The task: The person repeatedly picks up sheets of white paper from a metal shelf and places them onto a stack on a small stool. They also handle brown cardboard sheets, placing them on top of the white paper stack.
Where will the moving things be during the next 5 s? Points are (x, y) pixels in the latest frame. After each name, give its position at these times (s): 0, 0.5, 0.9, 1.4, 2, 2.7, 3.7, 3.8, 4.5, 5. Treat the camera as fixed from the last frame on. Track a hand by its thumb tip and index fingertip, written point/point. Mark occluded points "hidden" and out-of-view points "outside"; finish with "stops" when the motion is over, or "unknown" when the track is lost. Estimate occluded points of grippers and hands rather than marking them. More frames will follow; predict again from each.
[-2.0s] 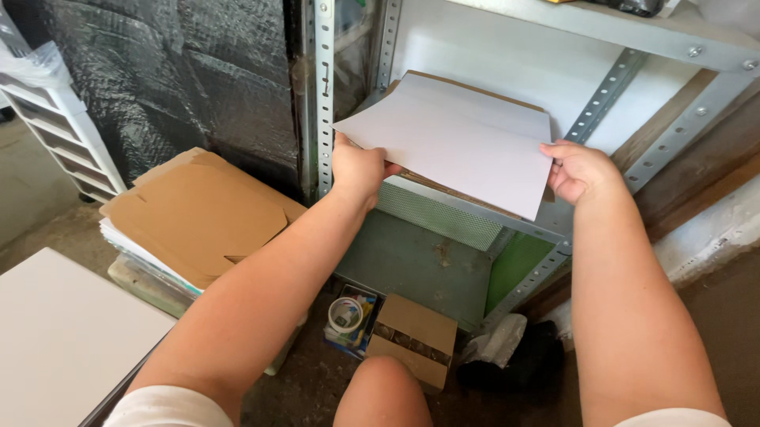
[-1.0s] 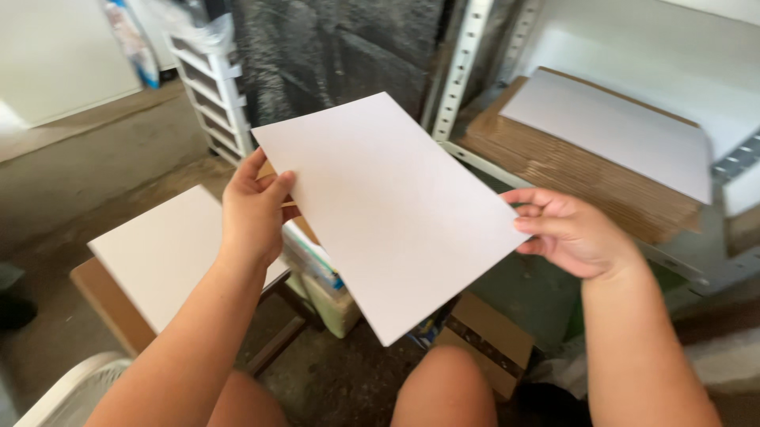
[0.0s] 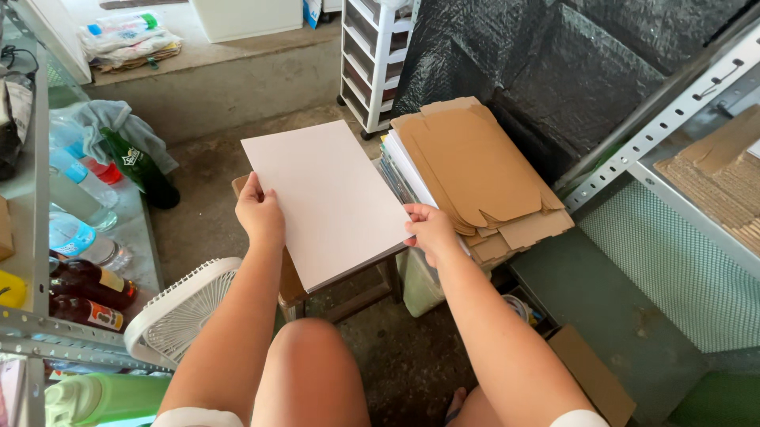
left hand: (269, 194)/(253, 176) (274, 199)/(259, 181) (274, 204)/(261, 186) (277, 207)/(270, 189) (278, 211)/(273, 191) (274, 205)/(269, 187) (274, 207)/(272, 189) (273, 207)/(272, 190) (314, 166)/(310, 147) (686, 138)/(675, 136)
right hand: (404, 224)/(407, 207) (404, 230)/(405, 215) (403, 232)/(404, 217) (403, 233)/(403, 219) (397, 234)/(391, 226) (397, 251)/(385, 229) (398, 265)/(385, 241) (398, 266)/(385, 242) (636, 229)/(630, 221) outside

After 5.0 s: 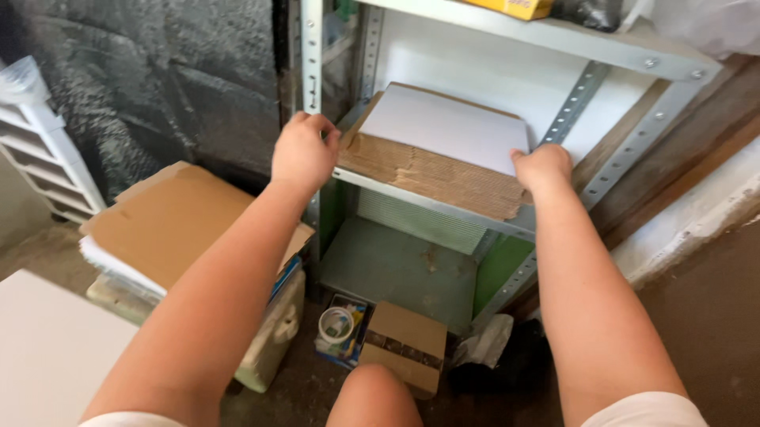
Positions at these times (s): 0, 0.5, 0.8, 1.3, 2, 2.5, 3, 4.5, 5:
white paper sheet: (446, 127) (450, 125) (454, 125) (451, 116) (446, 143) (440, 148) (438, 160) (20, 344) (12, 369)
left hand: (335, 135)/(328, 135) (366, 139)/(351, 144) (371, 138)/(361, 130) (383, 139)/(358, 124) (353, 144)/(342, 131) (375, 149)/(356, 144) (359, 158)/(350, 131) outside outside
right hand: (515, 152)/(535, 159) (507, 158)/(542, 155) (513, 160)/(543, 158) (527, 143)/(528, 146) (520, 156)/(524, 154) (516, 166)/(529, 147) (520, 162)/(525, 147) (171, 307)/(168, 282) (155, 332)/(154, 313)

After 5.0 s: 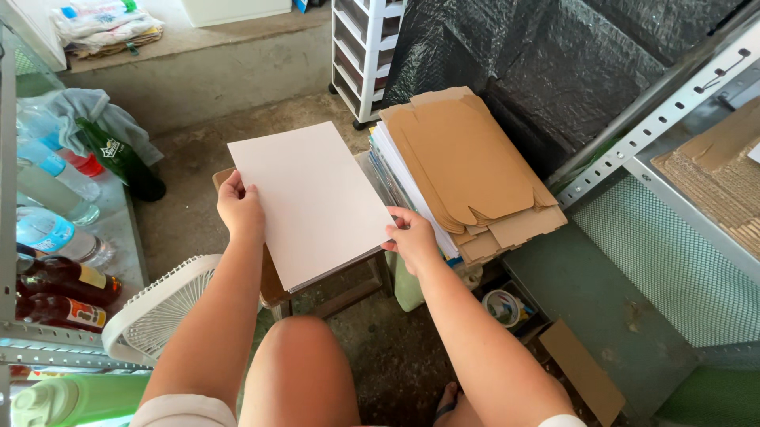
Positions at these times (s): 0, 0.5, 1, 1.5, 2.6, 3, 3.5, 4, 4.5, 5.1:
white paper sheet: (312, 202) (314, 202) (315, 204) (312, 206) (310, 202) (307, 203) (308, 204) (316, 205) (411, 226) (411, 226)
left hand: (253, 188)/(238, 174) (253, 190)/(240, 176) (256, 191)/(241, 176) (265, 195)/(246, 177) (272, 192)/(247, 180) (268, 191)/(257, 175) (268, 192)/(258, 176) (267, 187)/(263, 188) (490, 144)/(493, 135) (745, 158)/(714, 152)
right hand: (387, 227)/(390, 211) (387, 228)/(389, 211) (388, 229)/(390, 215) (386, 233)/(390, 222) (387, 231)/(385, 227) (362, 250)/(353, 236) (362, 250)/(356, 244) (402, 256)/(388, 251) outside outside

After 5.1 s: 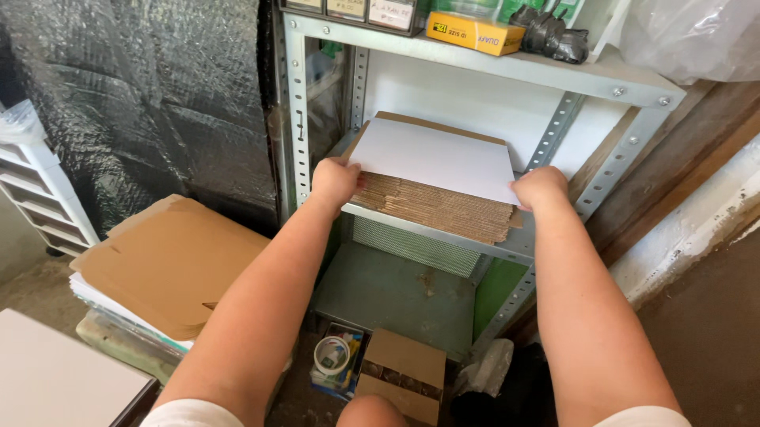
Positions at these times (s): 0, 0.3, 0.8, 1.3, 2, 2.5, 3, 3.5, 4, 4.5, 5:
white paper sheet: (435, 160) (428, 156) (412, 181) (391, 221) (280, 272) outside outside outside outside outside outside
left hand: (361, 165)/(352, 167) (348, 160)/(339, 161) (362, 188)/(334, 181) (319, 211)/(297, 201) (188, 262)/(188, 228) outside outside outside outside outside outside
right hand: (512, 183)/(519, 186) (506, 181)/(519, 176) (470, 212)/(480, 202) (479, 223)/(475, 207) (405, 262)/(391, 239) (168, 342)/(163, 308) (135, 363)/(127, 341) (144, 371)/(138, 349) (145, 370)/(138, 349) (148, 370)/(146, 348) (138, 377)/(126, 367)

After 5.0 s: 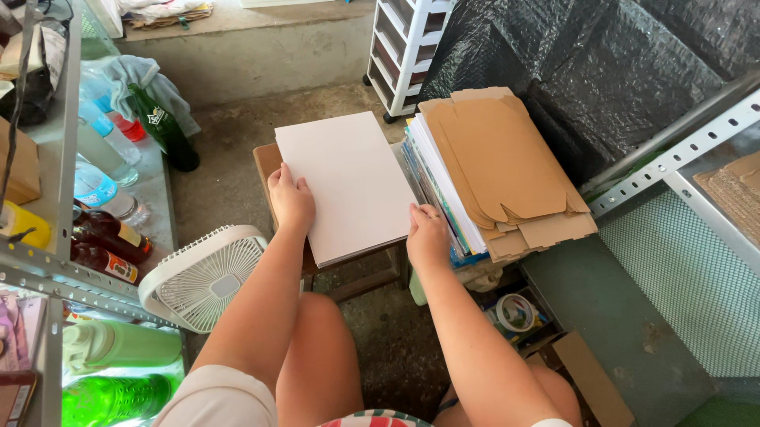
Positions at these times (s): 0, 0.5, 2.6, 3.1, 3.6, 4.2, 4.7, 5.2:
left hand: (302, 181)/(284, 166) (324, 190)/(305, 163) outside outside (366, 216)/(356, 183) (408, 224)/(390, 209) (389, 210)/(377, 196) (499, 169)/(493, 165)
right hand: (414, 219)/(410, 205) (416, 229)/(413, 214) (436, 244)/(427, 242) (430, 248)/(427, 243) (493, 221)/(494, 212) (697, 291)/(700, 282) outside outside

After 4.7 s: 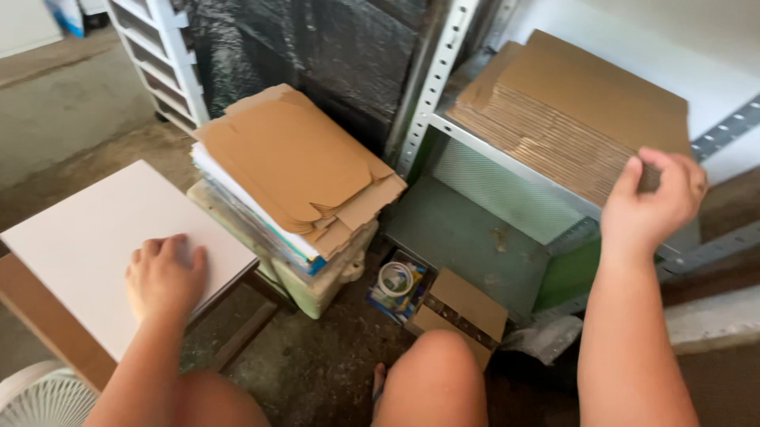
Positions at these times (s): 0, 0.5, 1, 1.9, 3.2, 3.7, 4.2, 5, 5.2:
brown cardboard sheet: (594, 95) (594, 95) (589, 93) (596, 96) (171, 224) (119, 255) (139, 255) stops
left hand: (200, 249)/(183, 240) (282, 162)/(278, 160) (498, 102)/(482, 85) (512, 72)/(482, 72) (44, 257)/outside (52, 295)/outside (91, 283)/(18, 277) (95, 283)/(33, 273) (96, 283)/(37, 274)
right hand: (639, 164)/(642, 155) (683, 144)/(681, 158) (675, 140)/(679, 143) (689, 140)/(697, 140) (323, 244)/(327, 208) (239, 262)/(251, 231) (239, 264)/(253, 236) (241, 265)/(241, 243) (242, 265)/(241, 244)

